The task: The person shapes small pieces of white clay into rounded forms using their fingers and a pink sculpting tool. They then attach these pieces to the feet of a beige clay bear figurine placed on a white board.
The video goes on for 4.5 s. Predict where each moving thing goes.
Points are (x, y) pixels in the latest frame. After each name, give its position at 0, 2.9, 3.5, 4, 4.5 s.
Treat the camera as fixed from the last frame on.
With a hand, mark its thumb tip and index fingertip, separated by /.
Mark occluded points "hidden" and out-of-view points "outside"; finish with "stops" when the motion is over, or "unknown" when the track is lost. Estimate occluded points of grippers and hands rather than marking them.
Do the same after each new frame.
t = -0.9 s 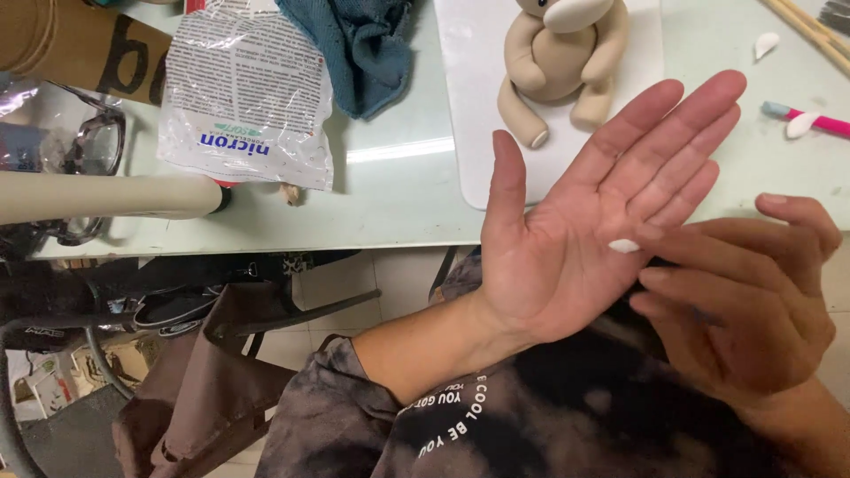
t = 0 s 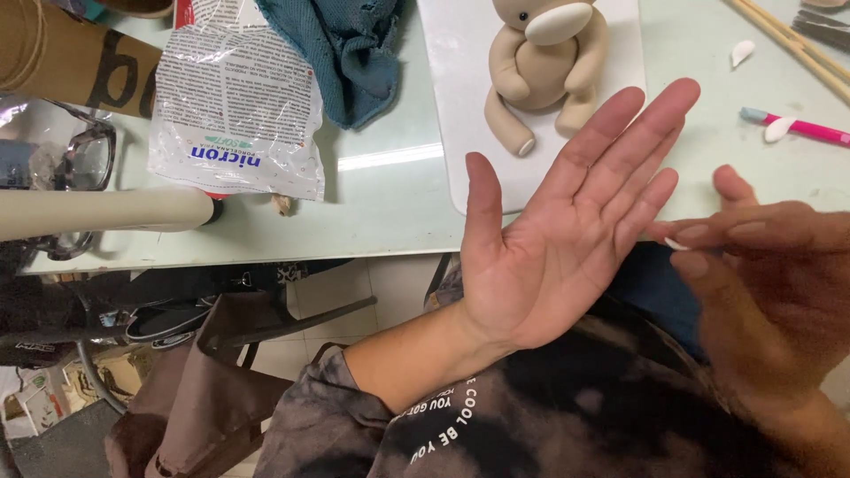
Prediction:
small white clay piece: (675, 244) hidden (632, 295) (620, 289) (633, 279)
left hand: (477, 155)/(639, 99) (590, 245)/(739, 158) (584, 159)/(762, 133) (562, 155)/(730, 106) (562, 145)/(732, 88)

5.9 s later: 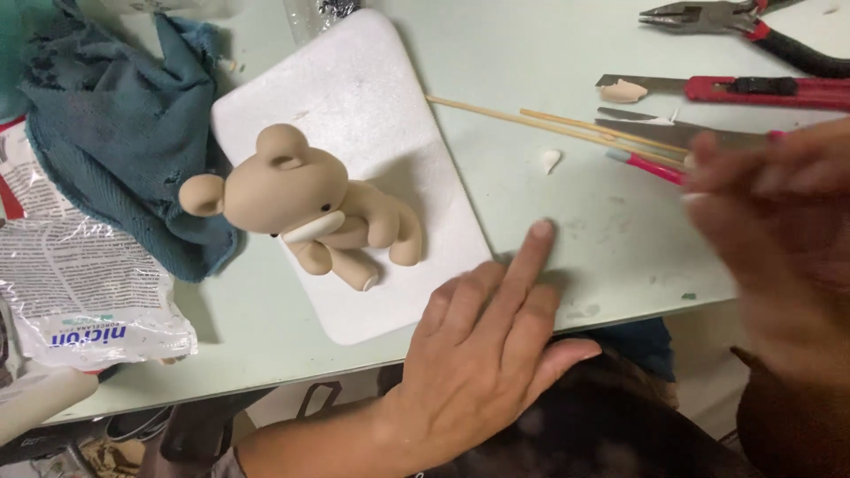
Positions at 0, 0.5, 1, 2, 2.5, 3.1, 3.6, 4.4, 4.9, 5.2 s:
small white clay piece: (692, 197) (697, 216) (595, 216) (609, 221) (596, 221) (600, 220) (604, 218) (594, 220) stops
left hand: (603, 349)/(547, 296) (669, 381)/(585, 296) (587, 440)/(537, 419) (545, 442)/(518, 426) (536, 434)/(530, 431) (532, 436)/(528, 431) (547, 465)/(550, 462) (549, 458)/(552, 470) (540, 463)/(540, 470) (522, 452)/(529, 466)
right hand: (702, 192)/(765, 171) (707, 213)/(774, 219) (602, 227)/(658, 272) (664, 277)/(680, 297) (646, 280)/(683, 326) (642, 286)/(666, 320) (671, 235)/(701, 226) (616, 299)/(645, 300) (653, 229)/(693, 235) (596, 256)/(629, 225)

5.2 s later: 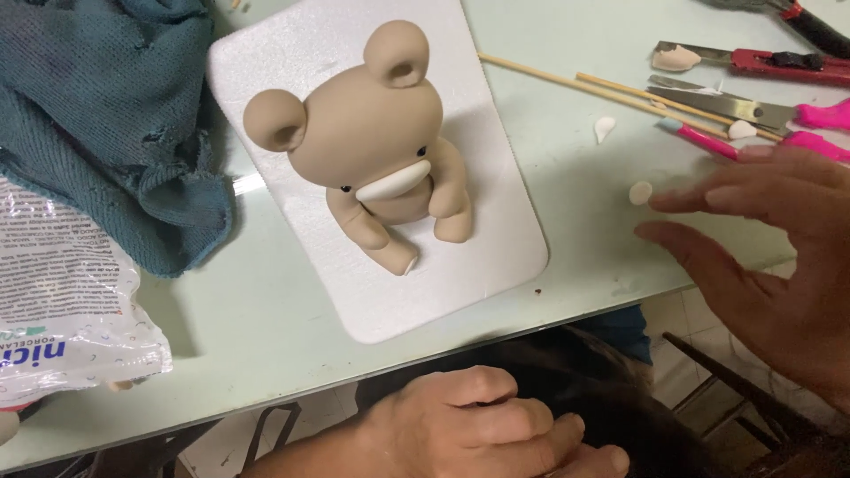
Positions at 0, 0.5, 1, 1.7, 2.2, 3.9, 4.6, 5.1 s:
small white clay piece: (640, 193) (640, 190) (644, 190) (638, 190) (662, 176) hidden hidden (548, 438)
left hand: (596, 440)/(623, 452) (603, 448)/(613, 459) (601, 453)/(614, 461) (604, 460)/(604, 463) (603, 458)/(608, 465) (502, 301)/(491, 263) (499, 364)/(522, 360) outside
right hand: (645, 228)/(696, 190) (662, 263)/(710, 286) (673, 232)/(760, 231) (655, 217)/(727, 244) (684, 184)/(737, 165) unknown

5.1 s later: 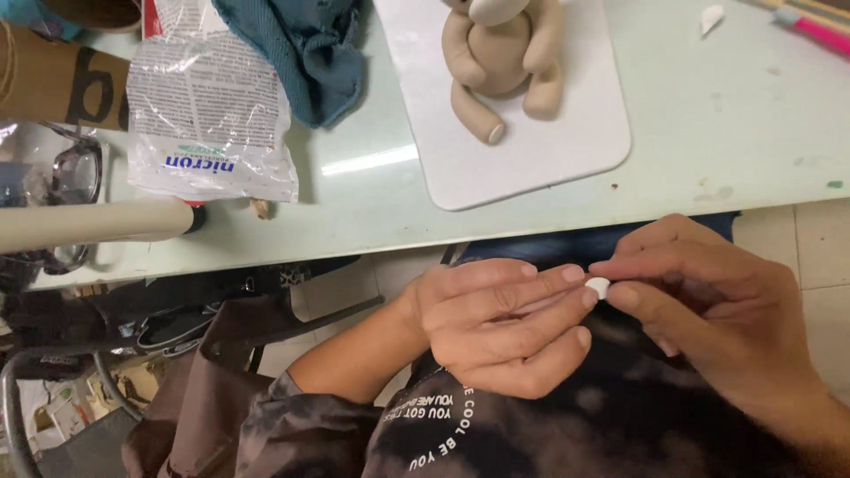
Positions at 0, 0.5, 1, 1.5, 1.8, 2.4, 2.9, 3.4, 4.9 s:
small white clay piece: (598, 287) (638, 256) (657, 248) (678, 246) (675, 245) (679, 264) (676, 250) (672, 247) (694, 253)
left hand: (574, 335)/(572, 339) (616, 266)/(601, 218) (640, 253)/(608, 217) (626, 261)/(625, 228) (649, 263)/(631, 227) (651, 265)/(628, 226) (655, 264)/(632, 229) (653, 261)/(652, 227) (657, 270)/(675, 242)
right hand: (614, 291)/(601, 273) (643, 257)/(649, 260) (663, 255)/(667, 232) (662, 250)/(676, 234) (665, 253)/(679, 226) (695, 267)/(682, 248) (668, 260)/(677, 255) (670, 252)/(694, 230) (690, 257)/(696, 259)

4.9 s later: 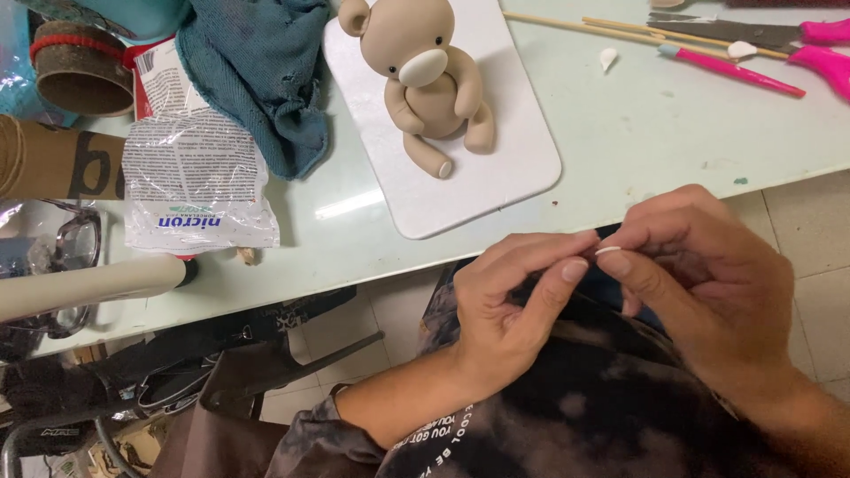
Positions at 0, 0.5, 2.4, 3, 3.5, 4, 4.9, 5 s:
small white clay piece: (608, 250) (611, 247) (580, 238) (586, 223) (621, 217) (631, 229) (624, 232) (625, 234)
pink-handled scissors: (784, 37) (784, 37) hidden (847, 138) (637, 265) stops
left hand: (577, 267)/(588, 242) (592, 272)/(588, 244) (559, 245)/(557, 248) (566, 241)/(520, 222) (596, 237)/(536, 221) (604, 247)/(546, 231) (594, 247)/(544, 226) (595, 247)/(544, 226)

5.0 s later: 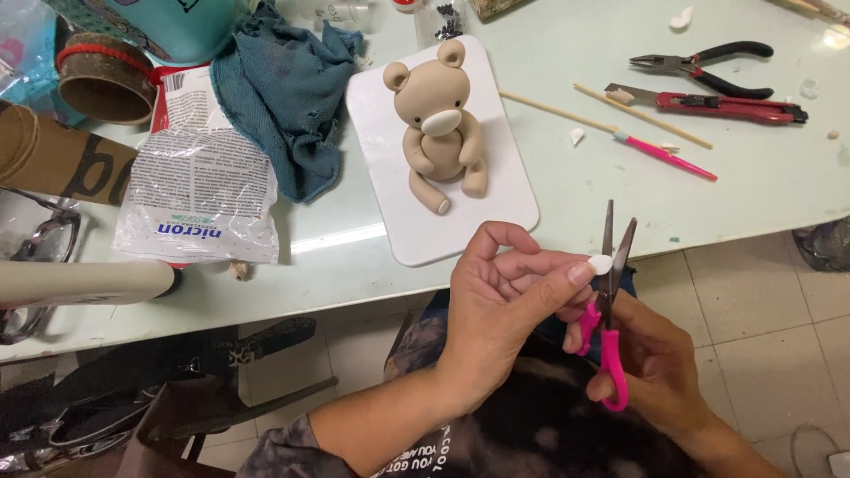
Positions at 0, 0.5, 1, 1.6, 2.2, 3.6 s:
small white clay piece: (600, 264) (601, 261) (601, 263) (596, 260) (594, 259) (519, 274)
pink-handled scissors: (607, 299) (609, 299) (606, 297) (603, 298) (602, 300) (728, 147)
left hand: (578, 272)/(534, 256) (582, 275)/(538, 261) (584, 277)/(538, 264) (574, 272)/(533, 259) (576, 277)/(532, 261) (514, 286)/(472, 269)
right hand: (585, 389)/(573, 299) (592, 391)/(571, 308) (580, 383)/(570, 298) (588, 388)/(566, 311) (576, 386)/(566, 316) (772, 185)/(750, 157)

